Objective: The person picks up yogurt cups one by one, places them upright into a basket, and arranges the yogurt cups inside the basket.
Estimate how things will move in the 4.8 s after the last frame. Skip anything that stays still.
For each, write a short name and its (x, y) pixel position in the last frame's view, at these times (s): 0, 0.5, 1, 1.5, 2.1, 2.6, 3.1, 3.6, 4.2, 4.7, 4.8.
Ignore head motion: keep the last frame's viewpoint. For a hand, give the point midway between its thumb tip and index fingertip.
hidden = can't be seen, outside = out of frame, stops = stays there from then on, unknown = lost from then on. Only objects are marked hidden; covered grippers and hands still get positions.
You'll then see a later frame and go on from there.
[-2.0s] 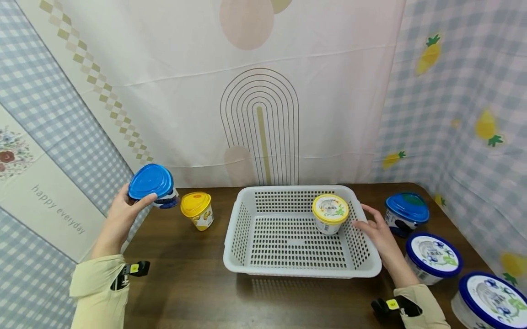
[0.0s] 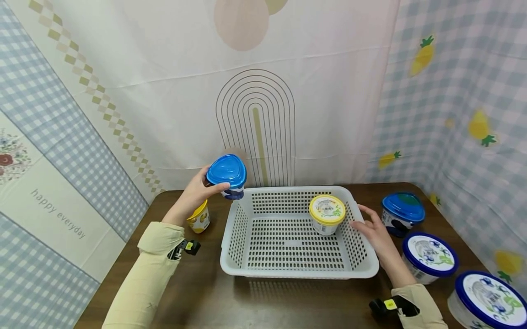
yogurt cup with blue triangular lid: (228, 176) (249, 173) (267, 173) (277, 171) (284, 176) (291, 185) (289, 192) (292, 197) (293, 204) (292, 209) (292, 209)
left hand: (224, 173) (247, 170) (265, 169) (275, 168) (280, 172) (286, 179) (286, 185) (290, 190) (292, 196) (292, 202) (292, 204)

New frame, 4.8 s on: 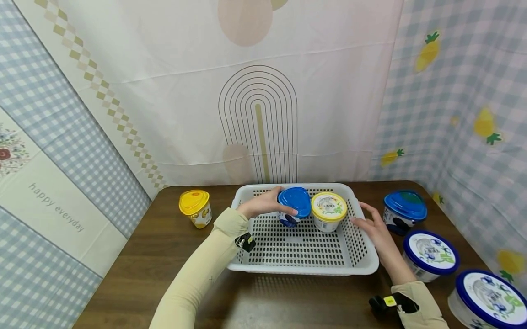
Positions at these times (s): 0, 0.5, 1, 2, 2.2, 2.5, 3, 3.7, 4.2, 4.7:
left hand: (293, 201) (293, 202) (290, 200) (293, 200) (293, 200) (293, 201) (292, 200) (277, 181) (255, 167) (224, 162)

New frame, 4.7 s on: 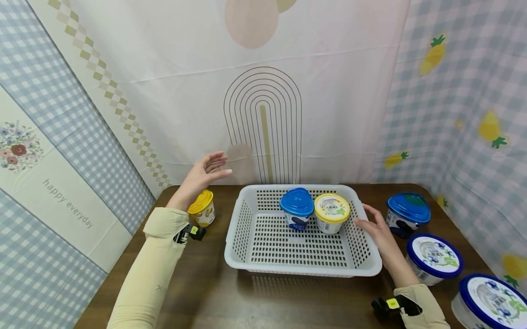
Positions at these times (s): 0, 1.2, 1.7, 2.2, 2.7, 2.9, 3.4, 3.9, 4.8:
left hand: (229, 162) (185, 184) (187, 193) (191, 198) stops

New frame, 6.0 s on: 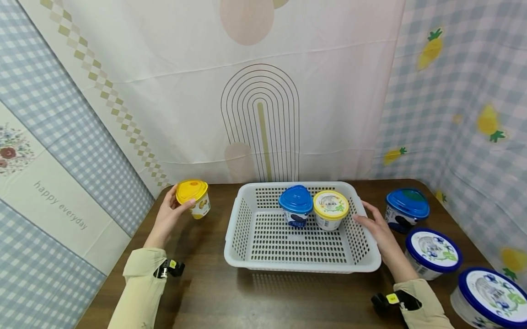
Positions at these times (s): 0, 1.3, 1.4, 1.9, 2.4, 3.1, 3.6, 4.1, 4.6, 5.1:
yogurt cup with yellow triangular lid: (194, 198) (208, 177) (209, 174) (217, 167) (227, 162) (246, 163) (254, 170) (257, 176) (259, 180) (260, 183)
left hand: (186, 191) (199, 170) (201, 169) (209, 161) (219, 156) (237, 158) (246, 164) (251, 168) (253, 170) (254, 173)

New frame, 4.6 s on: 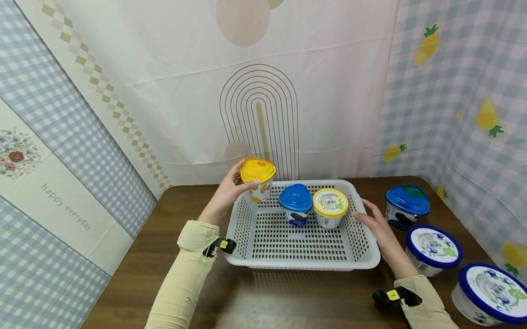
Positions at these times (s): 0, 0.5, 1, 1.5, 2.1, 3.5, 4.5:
yogurt cup with yellow triangular lid: (259, 179) (259, 182) (260, 185) (262, 186) (260, 190) (258, 194) (263, 198)
left hand: (253, 170) (253, 172) (255, 175) (257, 176) (255, 179) (255, 184) (259, 189)

